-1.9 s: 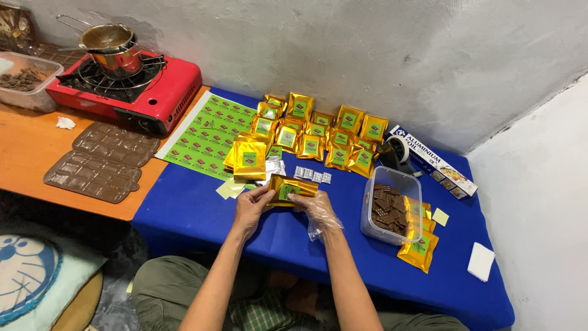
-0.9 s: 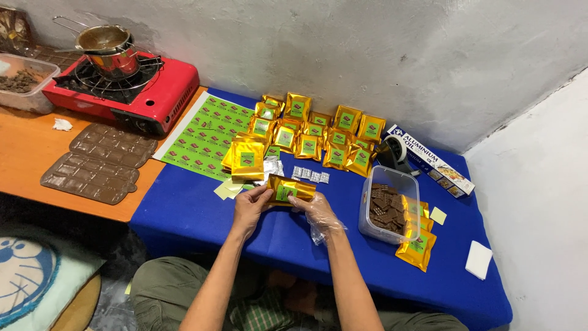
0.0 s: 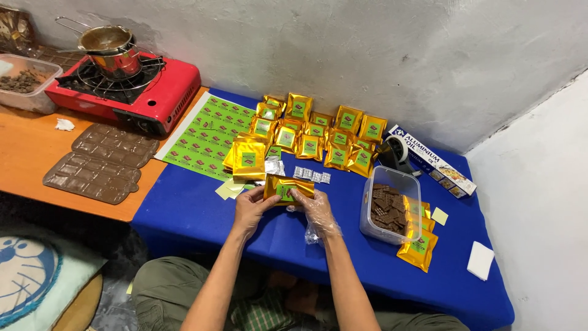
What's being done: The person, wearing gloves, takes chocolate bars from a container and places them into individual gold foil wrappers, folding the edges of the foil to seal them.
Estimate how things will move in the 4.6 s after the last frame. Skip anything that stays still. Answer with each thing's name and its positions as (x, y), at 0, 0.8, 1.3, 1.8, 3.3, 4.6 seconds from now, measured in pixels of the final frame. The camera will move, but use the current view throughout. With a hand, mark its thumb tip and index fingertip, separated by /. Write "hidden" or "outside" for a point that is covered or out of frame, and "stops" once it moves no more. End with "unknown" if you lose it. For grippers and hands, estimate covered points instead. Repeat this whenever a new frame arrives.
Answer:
right hand: (287, 187)/(290, 187) (284, 196)/(289, 190) (297, 197)/(301, 192) (294, 209)/(297, 197) (315, 199)/(312, 195) (309, 191)/(314, 187)

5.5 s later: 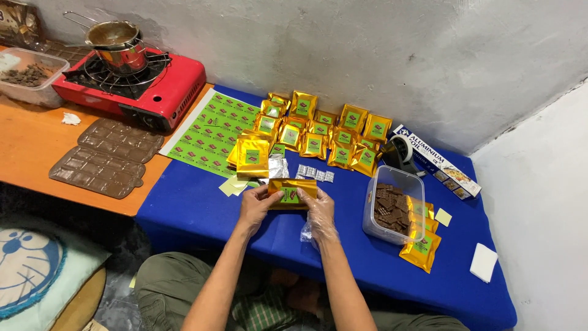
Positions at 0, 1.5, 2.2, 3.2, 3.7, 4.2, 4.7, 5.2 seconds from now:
right hand: (294, 188)/(302, 183) (293, 198)/(296, 193) (302, 202)/(307, 189) (299, 198)/(305, 185) (298, 191)/(301, 182) (298, 188)/(300, 184) (297, 187)/(303, 182) (287, 189)/(296, 186)

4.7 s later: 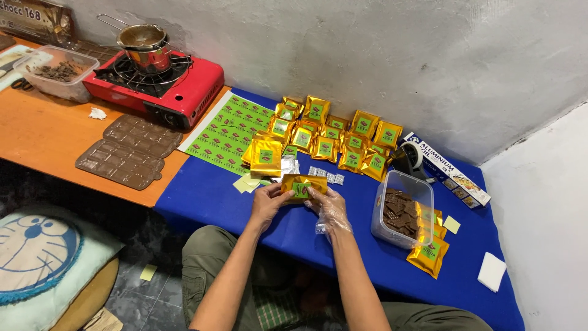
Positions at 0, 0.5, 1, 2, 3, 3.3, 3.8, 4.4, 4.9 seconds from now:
gold foil pouch with green label: (304, 188) (304, 190) (303, 189) (307, 188) (334, 179) (332, 169) (332, 160) (330, 158) (327, 155)
left hand: (296, 190)/(289, 182) (295, 189)/(290, 182) (296, 190)/(291, 183) (297, 188)/(292, 183) (329, 179)/(322, 174) (326, 170)/(319, 163) (322, 163)/(316, 156) (321, 161)/(317, 155) (320, 155)/(315, 148)
right hand: (307, 187)/(313, 182) (298, 188)/(306, 186) (302, 189)/(306, 184) (303, 193)/(308, 186) (332, 183)/(339, 177) (327, 169)/(334, 165) (328, 162)/(332, 161) (334, 150)/(337, 154) (333, 192)/(334, 191)

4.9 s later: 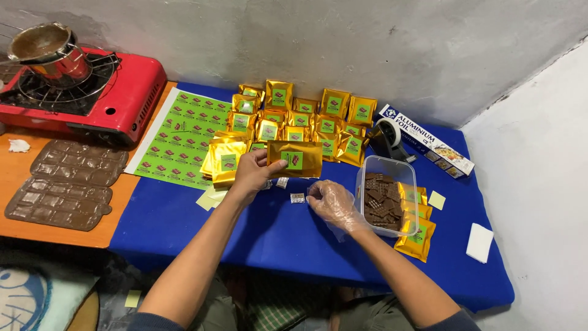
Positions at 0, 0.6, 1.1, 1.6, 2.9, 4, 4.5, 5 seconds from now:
gold foil pouch with green label: (295, 159) (305, 159) (299, 150) (307, 153) (321, 161) stops
small white sachet: (298, 198) (297, 200) (331, 165) (341, 153) hidden hidden hidden hidden
left hand: (286, 162)/(280, 152) (297, 164)/(291, 152) (290, 155)/(283, 143) (299, 157)/(294, 147) (313, 164)/(308, 156) stops
right hand: (308, 197)/(310, 195) (299, 205)/(300, 196) (321, 170)/(326, 161) (338, 154)/(347, 146) (315, 161)/(323, 154) (314, 166)/(322, 158) stops

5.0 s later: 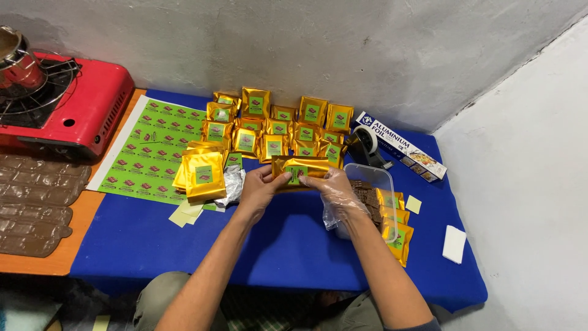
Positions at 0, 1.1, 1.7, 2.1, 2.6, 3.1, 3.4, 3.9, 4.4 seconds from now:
gold foil pouch with green label: (300, 173) (284, 161) (286, 164) (286, 162) (287, 163) (287, 163) (287, 164) (290, 166) (295, 169)
small white sachet: (295, 184) (295, 184) (299, 186) (310, 175) (328, 154) (321, 159) (318, 162) hidden hidden
left hand: (291, 174)/(285, 164) (274, 162)/(267, 153) (277, 165)/(270, 156) (276, 165)/(268, 155) (278, 166)/(270, 157) (279, 166)/(271, 156) (279, 166)/(271, 156) (282, 167)/(274, 157) (287, 170)/(281, 161)
right hand: (289, 178)/(297, 171) (300, 175)/(303, 175) (289, 182)/(302, 174) (299, 175)/(305, 172) (331, 150)/(337, 151) (322, 156)/(327, 157) (316, 159)/(321, 159) (306, 158)/(310, 160) (298, 167)/(306, 162)

